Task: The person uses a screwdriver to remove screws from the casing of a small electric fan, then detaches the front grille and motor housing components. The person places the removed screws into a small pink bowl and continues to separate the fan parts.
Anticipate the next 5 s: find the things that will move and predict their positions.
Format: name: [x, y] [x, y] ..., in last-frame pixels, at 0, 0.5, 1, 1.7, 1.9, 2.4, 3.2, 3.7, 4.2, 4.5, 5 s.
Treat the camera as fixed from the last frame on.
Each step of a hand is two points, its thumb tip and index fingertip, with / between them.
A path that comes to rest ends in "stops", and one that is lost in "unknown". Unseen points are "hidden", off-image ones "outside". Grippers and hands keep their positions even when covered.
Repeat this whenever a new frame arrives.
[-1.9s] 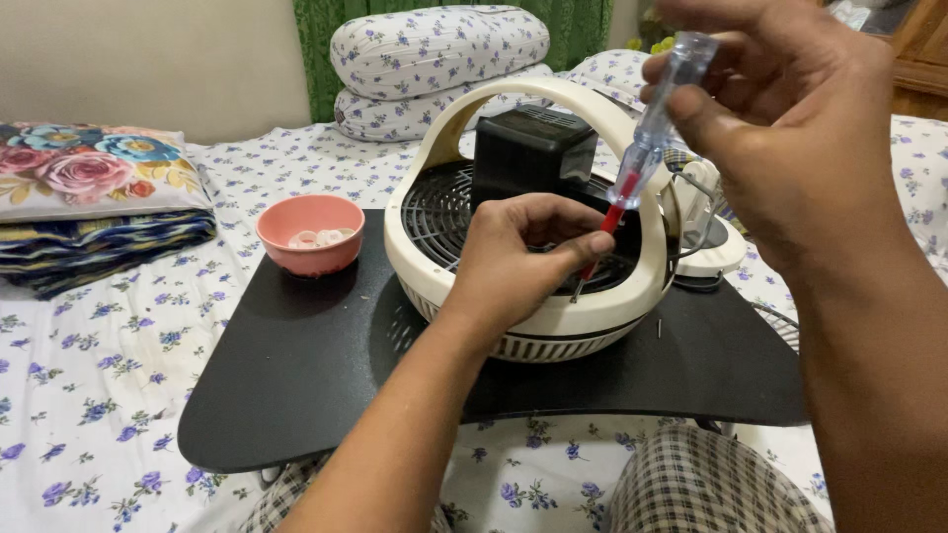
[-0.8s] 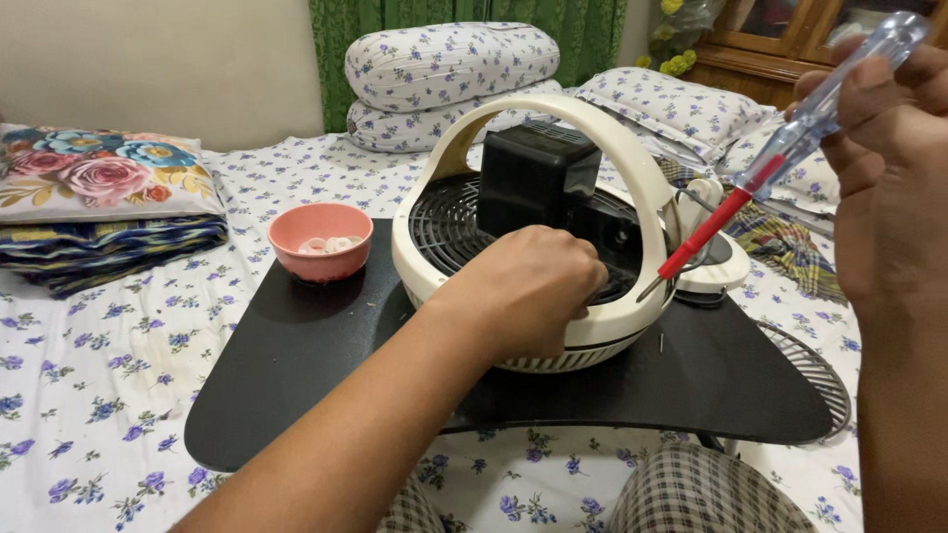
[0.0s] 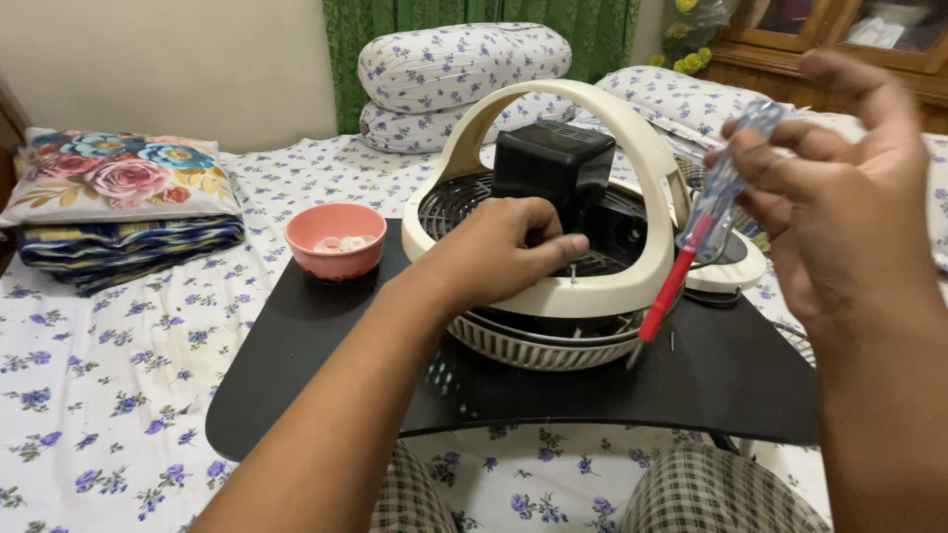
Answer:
screwdriver with clear handle and red shaft: [702, 234] [709, 322] [635, 258] [610, 288] [611, 284] [748, 282] [659, 320] [676, 331] [667, 330] stops
cream fan casing ring with arched handle: [542, 204] [536, 215] [538, 215] [529, 215] [538, 212] [594, 148] [537, 206] stops
black fan grille with motor housing: [542, 210] [533, 217] [533, 217] [533, 217] [533, 217] [534, 237] [538, 235] [540, 232] [529, 231] stops
small silver screw: [573, 272] [591, 250] hidden hidden hidden hidden hidden hidden hidden hidden hidden
left hand: [578, 249]/[543, 254] [597, 235]/[586, 229] [396, 166]/[390, 168] [331, 219]/[320, 214] [312, 227]/[297, 219] [441, 236]/[406, 243] [426, 240]/[391, 220] [503, 323]/[462, 277] [519, 328]/[535, 317] [528, 327]/[535, 317] [472, 295]/[426, 274]
right hand: [745, 142]/[818, 58] [591, 282]/[594, 247] [565, 280]/[578, 241] [553, 325]/[567, 297] [560, 314]/[574, 292] [653, 213]/[656, 200] [606, 330]/[605, 297] [618, 296]/[618, 291] [607, 296]/[607, 292] [599, 293]/[611, 298] [597, 298]/[608, 293]

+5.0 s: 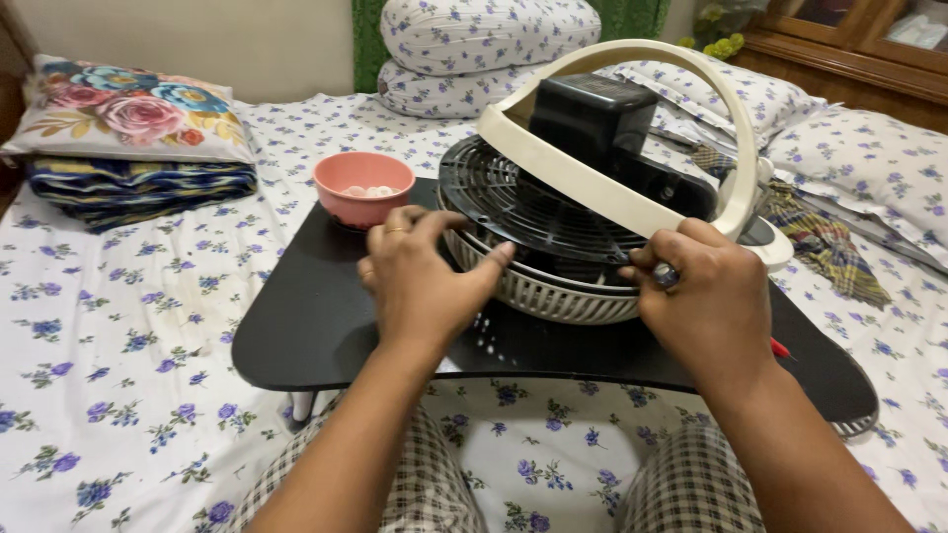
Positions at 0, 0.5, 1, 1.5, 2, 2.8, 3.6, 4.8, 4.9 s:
screwdriver with clear handle and red shaft: [699, 299] [700, 285] [701, 286] [706, 285] [704, 293] [718, 288] [689, 292] [684, 297] [684, 299]
black fan grille with motor housing: [575, 190] [567, 183] [571, 180] [569, 181] [570, 181] [568, 178] [553, 171] [547, 175] [544, 173]
left hand: [504, 253]/[458, 229] [504, 246]/[467, 217] [499, 243]/[470, 229] [493, 242]/[474, 240] [495, 240]/[478, 237] [510, 268]/[482, 242] [531, 266]/[510, 264] [433, 204]/[425, 194] [435, 204]/[431, 192]
right hand: [631, 264]/[644, 260] [540, 248]/[537, 221] [567, 255]/[553, 240] [573, 259]/[560, 249] [581, 262]/[559, 249] [577, 261]/[573, 247] [579, 247]/[550, 233] [560, 245]/[560, 240] [562, 244]/[562, 238]

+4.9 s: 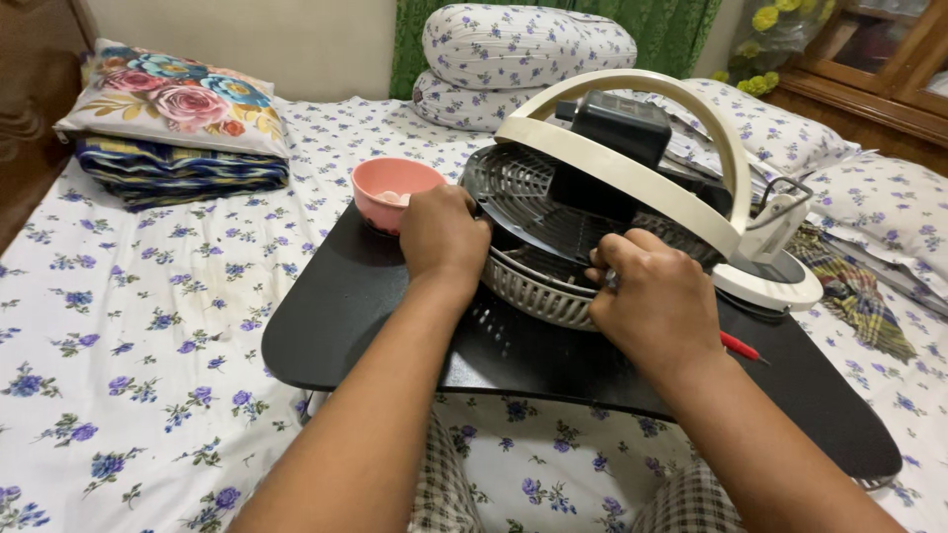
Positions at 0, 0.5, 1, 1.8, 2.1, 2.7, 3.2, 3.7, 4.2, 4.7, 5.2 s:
screwdriver with clear handle and red shaft: [721, 338] [688, 308] [674, 189] [632, 262] [630, 265] [802, 280] [798, 244] [801, 247] [656, 265] [657, 275] [710, 298]
cream fan casing ring with arched handle: [625, 163] [625, 163] [623, 155] [621, 172] [624, 173] [619, 178] [614, 171] [615, 181] [618, 181] [615, 183] [613, 187]
black fan grille with motor housing: [591, 200] [589, 200] [593, 200] [602, 198] [603, 198] [606, 203] stops
left hand: [476, 219]/[473, 206] [473, 221]/[471, 211] [474, 222]/[472, 213] [473, 219]/[469, 212] [474, 220]/[470, 213] [472, 221]/[470, 214] [487, 212]/[470, 210] [485, 217]/[469, 214] [485, 218]/[466, 217] [469, 225]/[468, 213] [495, 198]/[459, 207]
right hand: [600, 270]/[601, 264] [596, 272]/[603, 263] [625, 207]/[640, 169] [580, 303]/[606, 233] [576, 301]/[603, 237] [708, 165]/[791, 134] [721, 181]/[750, 137] [708, 168]/[780, 110] [597, 301]/[582, 244] [600, 302]/[583, 250] [596, 305]/[574, 254]

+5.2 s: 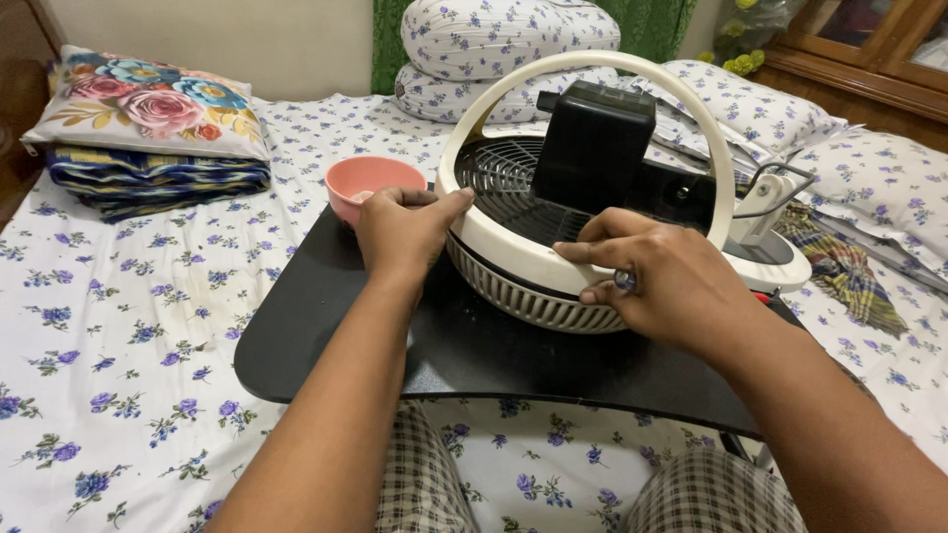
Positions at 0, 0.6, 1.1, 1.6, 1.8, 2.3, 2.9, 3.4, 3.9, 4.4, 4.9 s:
screwdriver with clear handle and red shaft: [689, 287] [683, 285] [722, 172] [663, 241] [659, 239] [765, 278] [794, 321] [810, 332] [700, 269] [695, 249] [710, 229]
small silver screw: hidden hidden hidden hidden hidden hidden hidden hidden [570, 143] [590, 185] [560, 244]
left hand: [468, 194]/[434, 205] [468, 191]/[435, 198] [463, 194]/[440, 201] [467, 196]/[441, 185] [494, 204]/[483, 190] [487, 190]/[457, 175] [340, 204]/[338, 171] [346, 201]/[338, 165] [570, 161]/[581, 169] [577, 190]/[587, 193] [530, 264]/[523, 244]
right hand: [574, 300]/[550, 248] [578, 296]/[559, 246] [650, 185]/[687, 139] [601, 256]/[619, 226] [600, 253]/[616, 227] [663, 180]/[683, 155] [699, 219]/[713, 194] [715, 225]/[733, 199] [597, 188]/[600, 152] [602, 184]/[601, 167] [607, 227]/[570, 221]

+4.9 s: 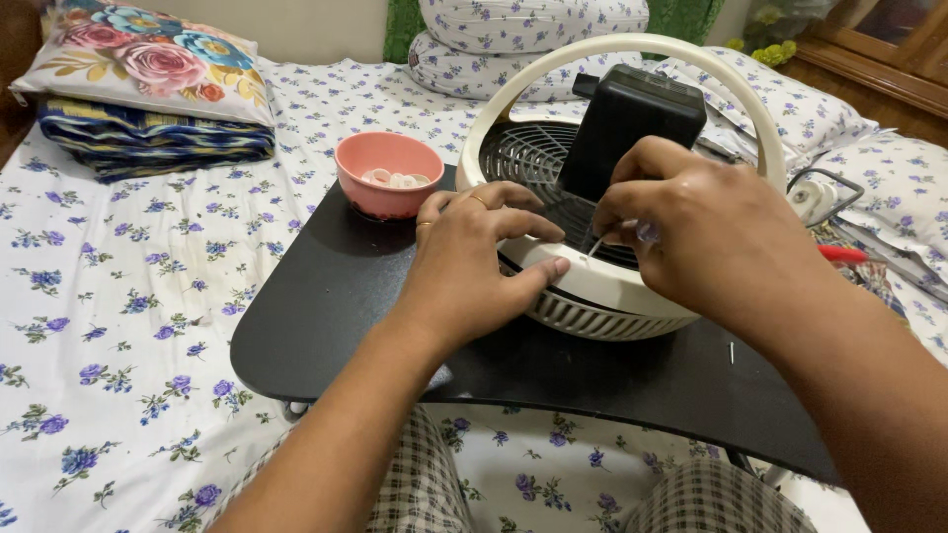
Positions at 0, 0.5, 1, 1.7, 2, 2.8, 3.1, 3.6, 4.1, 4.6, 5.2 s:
screwdriver with clear handle and red shaft: [763, 246] [750, 235] [754, 237] [647, 212] [728, 231] [783, 120] [686, 119] [680, 126] [665, 119] [648, 119] [658, 119]
left hand: [560, 269]/[552, 246] [559, 269]/[551, 244] [559, 268]/[550, 245] [559, 270]/[551, 245] [559, 271]/[550, 246] [558, 273]/[549, 247] [559, 268]/[551, 244] [560, 269]/[552, 243] [559, 270]/[550, 244] [645, 172]/[620, 157] [630, 169]/[630, 156]
right hand: [646, 234]/[605, 224] [630, 244]/[587, 229] [600, 244]/[592, 229] [602, 252]/[589, 223] [581, 254]/[588, 232] [797, 9]/[762, 19] [775, 34]/[770, 13] [748, 30]/[740, 1] [690, 64]/[674, 6] [654, 36]/outside [678, 19]/outside

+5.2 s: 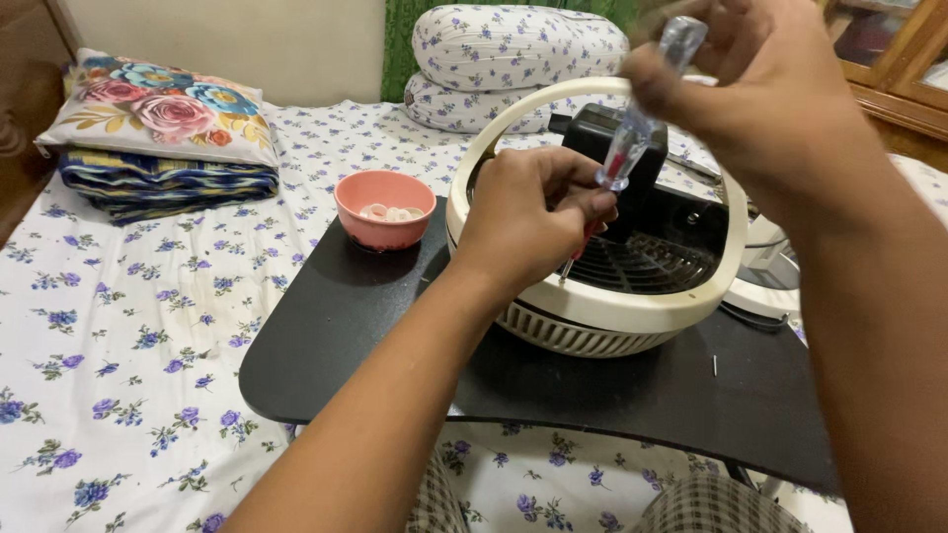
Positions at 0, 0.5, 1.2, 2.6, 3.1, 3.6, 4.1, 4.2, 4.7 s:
screwdriver with clear handle and red shaft: [624, 154] [606, 154] [609, 154] [614, 157] [619, 157] [602, 157] [614, 158] stops
left hand: [604, 198]/[604, 186] [600, 207]/[590, 184] [603, 194]/[598, 166] [621, 189]/[613, 163] [617, 191]/[602, 166] [593, 170]/[612, 164] [627, 173]/[633, 164] [617, 175]/[632, 173] [619, 188]/[608, 168]
right hand: [630, 70]/[644, 29] [618, 97]/[642, 41] [642, 77]/[654, 21] [613, 88]/[664, 26] [627, 92]/[629, 36] [623, 114]/[622, 24] [612, 100]/[645, 33] [632, 80]/[636, 21] [630, 85]/[643, 60]

